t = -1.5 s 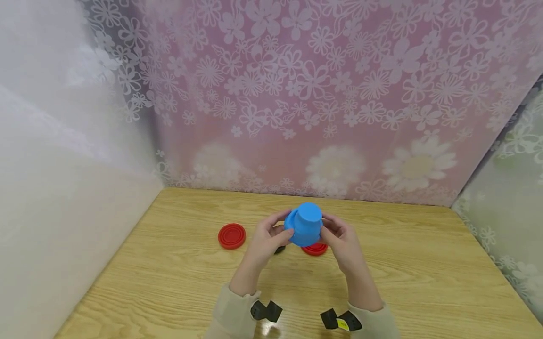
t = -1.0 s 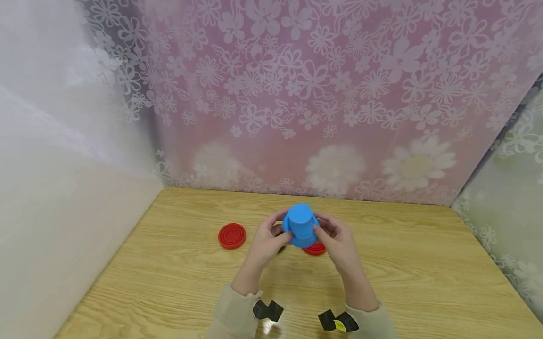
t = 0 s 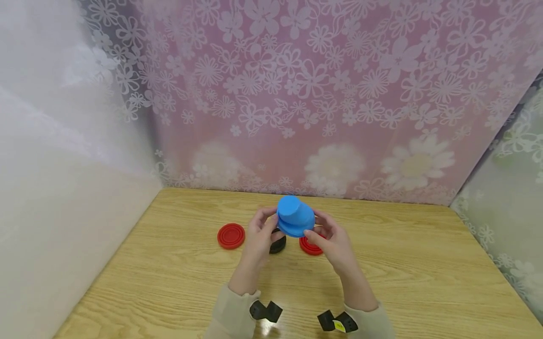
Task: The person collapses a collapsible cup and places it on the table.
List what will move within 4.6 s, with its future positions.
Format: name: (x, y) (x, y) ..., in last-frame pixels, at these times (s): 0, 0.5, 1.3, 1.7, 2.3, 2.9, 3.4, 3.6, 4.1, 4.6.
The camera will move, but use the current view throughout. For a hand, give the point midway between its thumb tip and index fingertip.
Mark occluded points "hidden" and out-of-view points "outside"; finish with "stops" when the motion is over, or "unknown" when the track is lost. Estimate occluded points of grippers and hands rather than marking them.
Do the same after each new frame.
blue collapsible cup: (295, 217) (298, 218) (303, 223) (301, 233) (298, 241) (299, 241) (298, 242) (298, 242) (301, 237) (301, 234)
left hand: (284, 211) (284, 216) (293, 218) (293, 225) (301, 221) (302, 223) (301, 224) (300, 223) (299, 219) (297, 220)

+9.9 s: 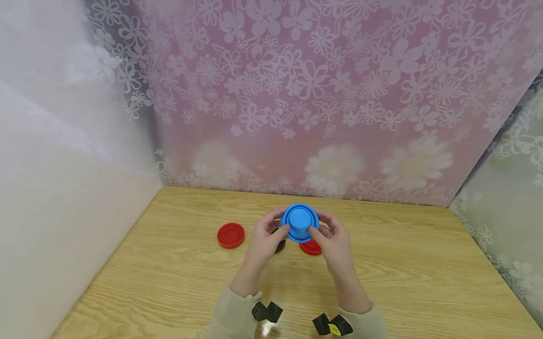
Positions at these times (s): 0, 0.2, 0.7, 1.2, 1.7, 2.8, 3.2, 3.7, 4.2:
blue collapsible cup: (300, 223) (301, 223) (299, 227) (297, 220) (297, 218) (301, 222) (300, 229) (300, 236) (299, 243)
left hand: (295, 216) (292, 214) (290, 217) (288, 210) (287, 211) (295, 215) (292, 220) (296, 221) (303, 226)

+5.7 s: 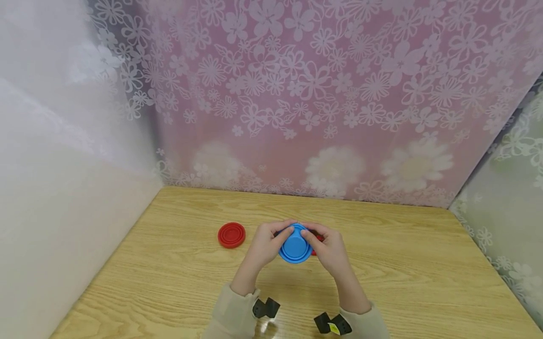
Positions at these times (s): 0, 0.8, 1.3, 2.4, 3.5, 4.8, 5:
blue collapsible cup: (295, 243) (300, 237) (303, 230) (298, 223) stops
left hand: (301, 225) (298, 221) (293, 223) (288, 218) stops
right hand: (306, 228) (312, 222) (321, 217) (321, 219) (326, 223) (322, 219) (324, 218)

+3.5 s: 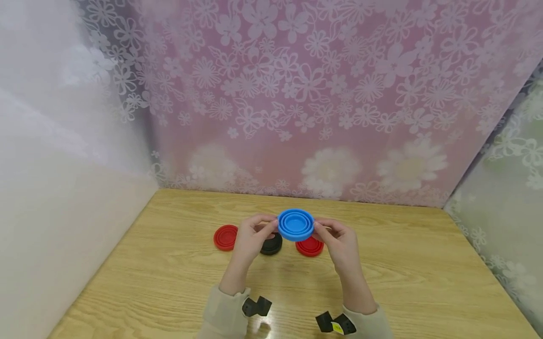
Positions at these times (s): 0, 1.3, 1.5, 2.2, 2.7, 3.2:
blue collapsible cup: (295, 225) (295, 223) (297, 223) (327, 234) (348, 241) hidden
left hand: (284, 221) (285, 219) (287, 220) (318, 230) (341, 240) unknown
right hand: (322, 225) (318, 221) (319, 220) (347, 229) (367, 237) unknown

